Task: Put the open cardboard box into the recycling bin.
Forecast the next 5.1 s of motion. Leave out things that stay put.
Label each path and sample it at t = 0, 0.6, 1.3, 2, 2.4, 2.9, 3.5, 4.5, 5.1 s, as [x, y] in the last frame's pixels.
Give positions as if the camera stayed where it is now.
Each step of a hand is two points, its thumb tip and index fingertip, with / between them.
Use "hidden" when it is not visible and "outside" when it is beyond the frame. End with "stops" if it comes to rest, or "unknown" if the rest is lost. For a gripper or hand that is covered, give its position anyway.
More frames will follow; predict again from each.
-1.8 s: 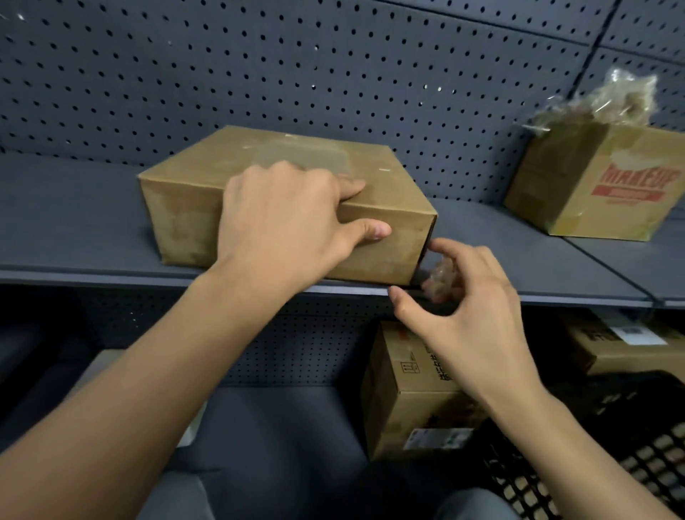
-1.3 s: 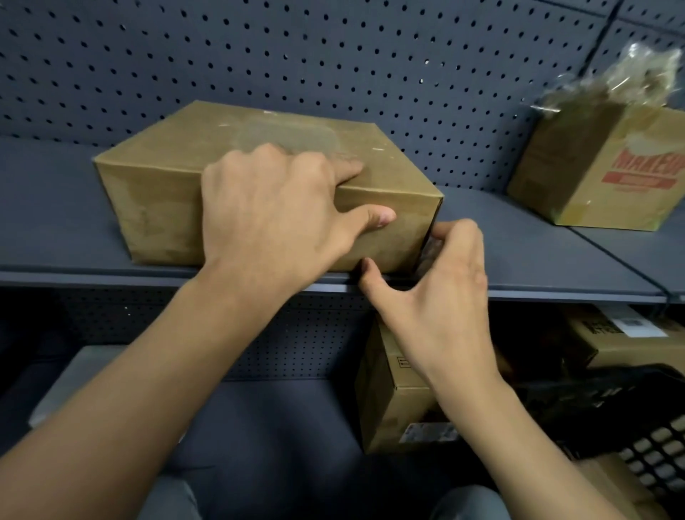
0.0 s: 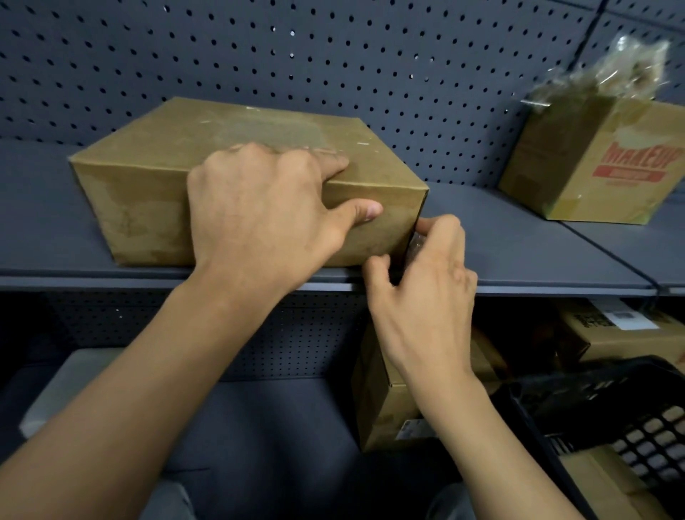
crumpled wad of clear tape: [414, 248] [415, 251] hidden hidden [415, 272] [465, 249] [440, 242] hidden [418, 243]
left hand: [387, 195]/[343, 135] [389, 194]/[344, 135] [387, 195]/[343, 138] [384, 191]/[340, 138] [380, 195]/[337, 142] [363, 201]/[330, 153] [295, 248]/[294, 165] [430, 225]/[321, 174] [275, 231]/[257, 173]
right hand: [377, 256]/[409, 239] [358, 247]/[405, 234] [344, 253]/[385, 260] [354, 257]/[370, 258] [396, 260]/[397, 265] [479, 246]/[490, 249] [458, 238]/[441, 225] [364, 269]/[371, 269] [428, 244]/[439, 240]

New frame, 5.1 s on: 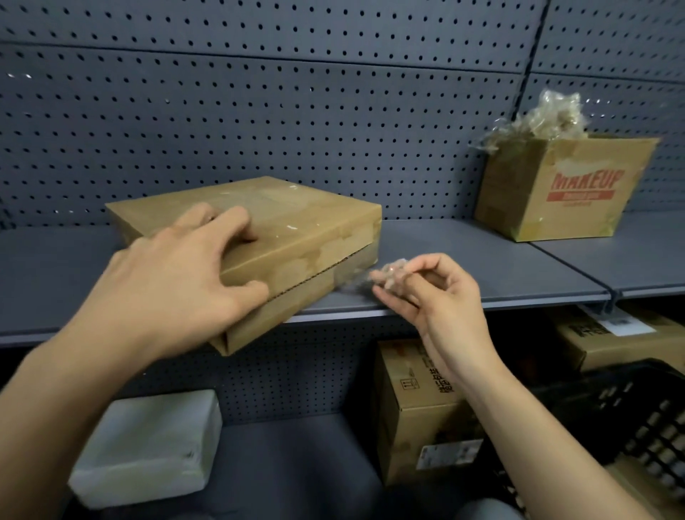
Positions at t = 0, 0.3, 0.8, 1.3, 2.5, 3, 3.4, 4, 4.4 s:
flat brown cardboard box: [252, 252] [250, 249] [245, 246] [239, 253] [253, 250] [237, 249] [237, 251] [236, 247] [219, 245]
crumpled wad of clear tape: [387, 277] [354, 300] [346, 300] [382, 272] [366, 275] [385, 282] [373, 284] [388, 287] [395, 281]
left hand: [273, 281]/[258, 241] [281, 262]/[261, 227] [280, 264]/[263, 229] [244, 269]/[237, 234] [298, 276]/[265, 241] [264, 281]/[241, 235] [338, 277]/[299, 231] [321, 285]/[290, 226] [291, 290]/[274, 224]
right hand: [396, 277]/[402, 273] [355, 310]/[341, 273] [324, 313]/[330, 314] [380, 274]/[383, 276] [352, 276]/[380, 286] [397, 274]/[386, 259] [352, 269]/[366, 274] [386, 282]/[396, 278] [401, 269]/[386, 272]

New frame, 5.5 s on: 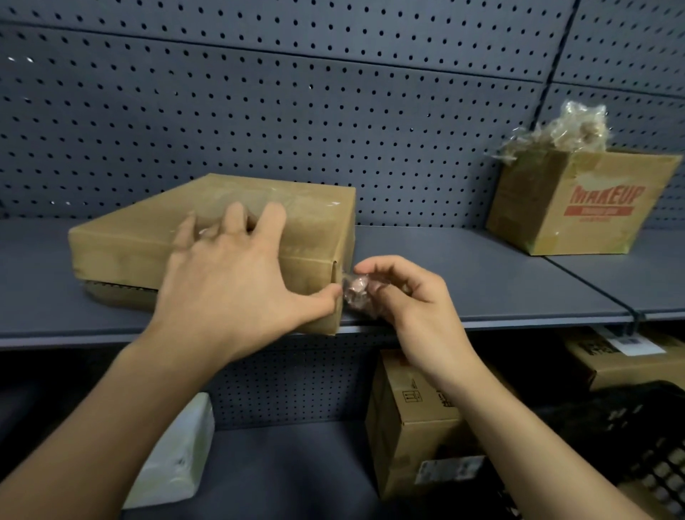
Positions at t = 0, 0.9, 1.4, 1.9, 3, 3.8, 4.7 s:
flat brown cardboard box: [227, 249] [253, 250] [255, 251] [256, 250] [255, 252] [309, 259] [302, 252]
crumpled wad of clear tape: [359, 294] [363, 298] [370, 313] [357, 302] [410, 277] [429, 288] [441, 292]
left hand: [344, 287]/[278, 241] [327, 298]/[275, 249] [325, 301]/[270, 250] [325, 301]/[273, 250] [303, 300]/[304, 224] [307, 274]/[307, 242] [374, 254]/[349, 209]
right hand: [374, 284]/[354, 276] [374, 276]/[346, 273] [365, 329]/[353, 301] [335, 317]/[366, 259] [414, 274]/[415, 280] [432, 264]/[438, 291] [410, 276]/[429, 277]

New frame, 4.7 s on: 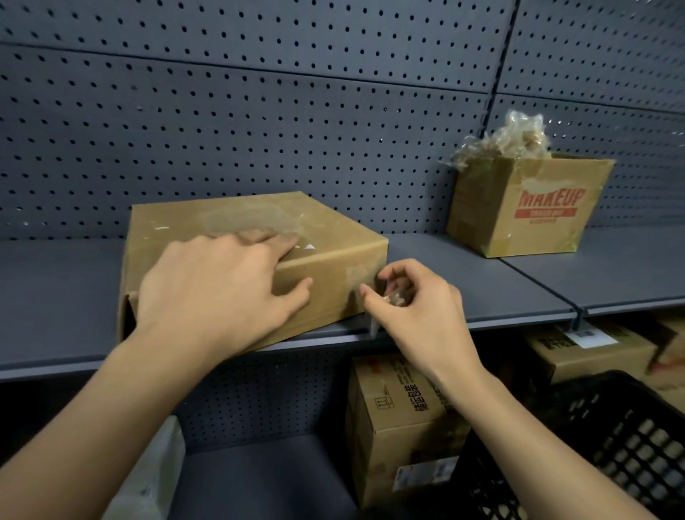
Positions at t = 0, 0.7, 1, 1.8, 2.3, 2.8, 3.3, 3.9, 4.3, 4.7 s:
crumpled wad of clear tape: [391, 300] [366, 306] [364, 307] [361, 306] [365, 306] [362, 306] [365, 303] [349, 302] [392, 291] [390, 298]
left hand: [318, 267]/[296, 222] [298, 288]/[272, 255] [298, 288]/[272, 255] [301, 282]/[273, 250] [303, 284]/[275, 251] [299, 288]/[269, 254] [299, 286]/[270, 250] [297, 286]/[267, 257] [304, 275]/[282, 238] [311, 274]/[291, 224]
right hand: [359, 286]/[379, 286] [350, 272]/[377, 290] [347, 270]/[376, 292] [349, 264]/[371, 294] [350, 264]/[371, 294] [346, 264]/[375, 288] [345, 277]/[359, 286] [352, 272]/[351, 283] [406, 278]/[399, 290] [405, 272]/[381, 260]

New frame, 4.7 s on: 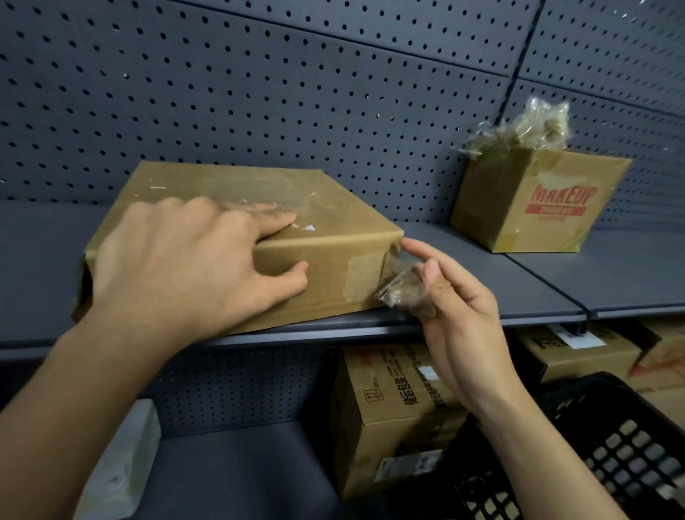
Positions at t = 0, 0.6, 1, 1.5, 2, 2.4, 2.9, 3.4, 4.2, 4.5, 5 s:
flat brown cardboard box: [241, 247] [237, 246] [237, 246] [241, 246] [243, 245] [217, 242] [216, 231] [212, 234] [202, 238] [195, 240] [193, 248]
crumpled wad of clear tape: [406, 291] [393, 294] [400, 287] [420, 274] [434, 275] [389, 296] [366, 300] [371, 297] [384, 263] [366, 266] [399, 280]
left hand: [323, 258]/[298, 200] [317, 255]/[289, 212] [316, 257]/[290, 215] [314, 254]/[295, 210] [304, 259]/[297, 208] [292, 222]/[257, 208] [364, 243]/[327, 219] [358, 248]/[322, 223] [295, 276]/[287, 235] [290, 279]/[283, 234] [271, 281]/[266, 241]
right hand: [424, 262]/[399, 247] [380, 279]/[388, 266] [393, 266]/[406, 274] [449, 261]/[426, 259] [484, 246]/[413, 267] [385, 291]/[386, 283] [369, 282]/[372, 293] [385, 273]/[385, 288] [394, 238]/[378, 242] [366, 250]/[366, 232] [368, 274]/[373, 255]

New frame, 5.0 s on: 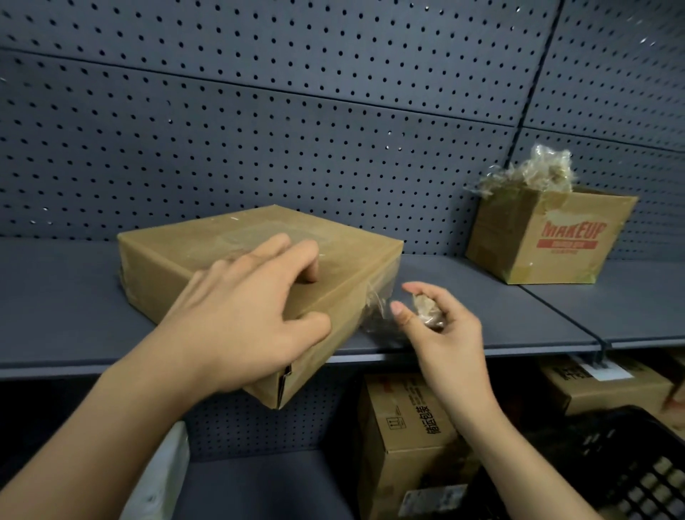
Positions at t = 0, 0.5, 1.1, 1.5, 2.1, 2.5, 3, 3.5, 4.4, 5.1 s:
flat brown cardboard box: [262, 287] [265, 286] [264, 285] [282, 287] [276, 274] [280, 275] [280, 276] [290, 278] [294, 281] [263, 282]
crumpled wad of clear tape: [420, 311] [374, 314] [379, 308] [402, 306] [422, 302] [379, 321] [376, 323] [445, 310] [423, 310] [417, 320]
left hand: [321, 313]/[313, 281] [341, 302]/[332, 271] [349, 321]/[324, 276] [313, 329]/[320, 249] [302, 288]/[277, 263] [299, 306]/[272, 277] [295, 309]/[268, 278] [308, 296]/[276, 264] [300, 301]/[274, 270] [400, 281]/[323, 260]
right hand: [392, 305]/[397, 289] [386, 299]/[377, 293] [362, 310]/[371, 298] [421, 299]/[415, 296] [432, 287]/[411, 269] [379, 324]/[364, 285] [360, 331]/[371, 320] [453, 287]/[463, 303] [396, 320]/[405, 273] [393, 318]/[400, 321]

